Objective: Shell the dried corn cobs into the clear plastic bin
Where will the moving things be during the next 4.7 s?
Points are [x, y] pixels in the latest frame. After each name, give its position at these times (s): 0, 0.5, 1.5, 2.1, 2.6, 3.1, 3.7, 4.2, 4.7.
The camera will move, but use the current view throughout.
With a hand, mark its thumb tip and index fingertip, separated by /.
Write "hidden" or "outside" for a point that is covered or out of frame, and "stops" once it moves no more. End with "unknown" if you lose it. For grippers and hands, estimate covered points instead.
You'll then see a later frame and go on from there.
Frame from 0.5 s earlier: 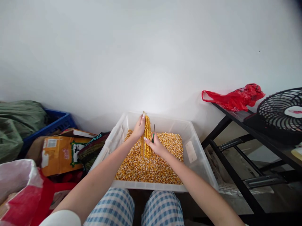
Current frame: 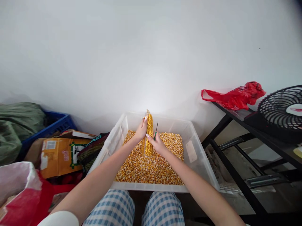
dried yellow corn cob: [149, 134] [150, 133] [153, 131] [157, 138] [157, 138] [156, 138] [156, 137] [156, 137] [160, 135]
green-handled screwdriver: [155, 135] [157, 134] [155, 146] hidden hidden hidden hidden hidden hidden
left hand: [147, 120]/[149, 121] [150, 120]/[152, 117] [160, 132]/[154, 128] [163, 140]/[158, 136] [163, 140]/[159, 136] unknown
right hand: [149, 136]/[151, 137] [151, 133]/[152, 134] [169, 122]/[162, 122] [166, 124]/[164, 123] [166, 124]/[164, 124] [162, 125]/[164, 121] [162, 126]/[164, 120] [163, 125]/[164, 119] [171, 122]/[172, 117]

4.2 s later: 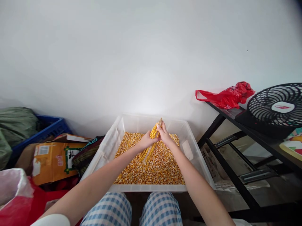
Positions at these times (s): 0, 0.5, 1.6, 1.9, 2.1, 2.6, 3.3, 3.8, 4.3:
dried yellow corn cob: [152, 138] [156, 136] [160, 139] stops
left hand: [160, 139]/[157, 134] [160, 141]/[161, 140] [164, 146]/[164, 142] [161, 145]/[157, 140] [162, 148]/[159, 141] [165, 149]/[164, 142] [162, 148]/[159, 140] [164, 149]/[163, 144] [159, 149]/[157, 141]
right hand: [159, 126]/[160, 120] [166, 122]/[167, 118] unknown

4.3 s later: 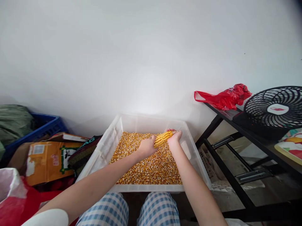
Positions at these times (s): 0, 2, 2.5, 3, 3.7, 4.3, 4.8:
right hand: [181, 130]/[174, 130] [179, 125]/[170, 127] [179, 130]/[172, 130] [182, 125]/[173, 127] [165, 123]/[165, 123] stops

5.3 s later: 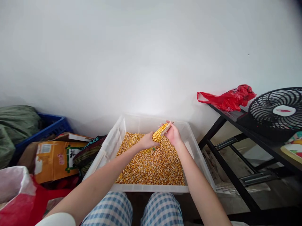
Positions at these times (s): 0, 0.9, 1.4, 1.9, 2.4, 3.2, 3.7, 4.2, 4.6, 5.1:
right hand: [169, 123]/[167, 123] [167, 124]/[167, 124] [167, 125]/[167, 122] [165, 127]/[166, 122] [163, 128]/[166, 123] [161, 130]/[167, 121] [162, 130]/[165, 121] [161, 131]/[166, 121] stops

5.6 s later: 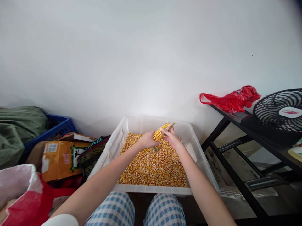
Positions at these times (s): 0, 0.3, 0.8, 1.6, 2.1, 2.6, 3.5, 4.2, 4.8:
left hand: [160, 143]/[156, 137] [157, 141]/[155, 135] [159, 143]/[155, 136] [162, 144]/[157, 136] [159, 146]/[156, 140] [160, 143]/[156, 137] [158, 145]/[156, 138] [163, 149]/[162, 144] [158, 146]/[155, 140]
right hand: [164, 130]/[167, 125] [164, 128]/[167, 126] [160, 132]/[166, 126] [173, 124]/[167, 127] [179, 128]/[172, 129] [179, 120]/[171, 122] [179, 126]/[172, 127] [178, 124]/[172, 127] [177, 126]/[174, 129]

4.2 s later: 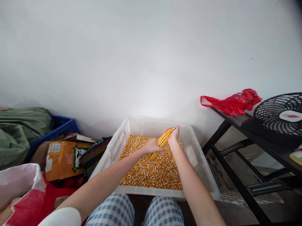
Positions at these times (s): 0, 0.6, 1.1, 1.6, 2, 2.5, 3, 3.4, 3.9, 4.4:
dried yellow corn cob: [163, 140] [160, 139] [164, 142] [162, 137] [163, 137] [164, 144] [158, 141] [157, 137] [158, 139] [161, 139]
left hand: [164, 150]/[162, 146] [159, 148]/[155, 141] [163, 151]/[162, 144] [161, 146]/[158, 140] [164, 148]/[162, 141] [168, 150]/[168, 148] [162, 136]/[165, 142] [163, 141]/[160, 137] [160, 148]/[158, 141] [159, 147]/[157, 141]

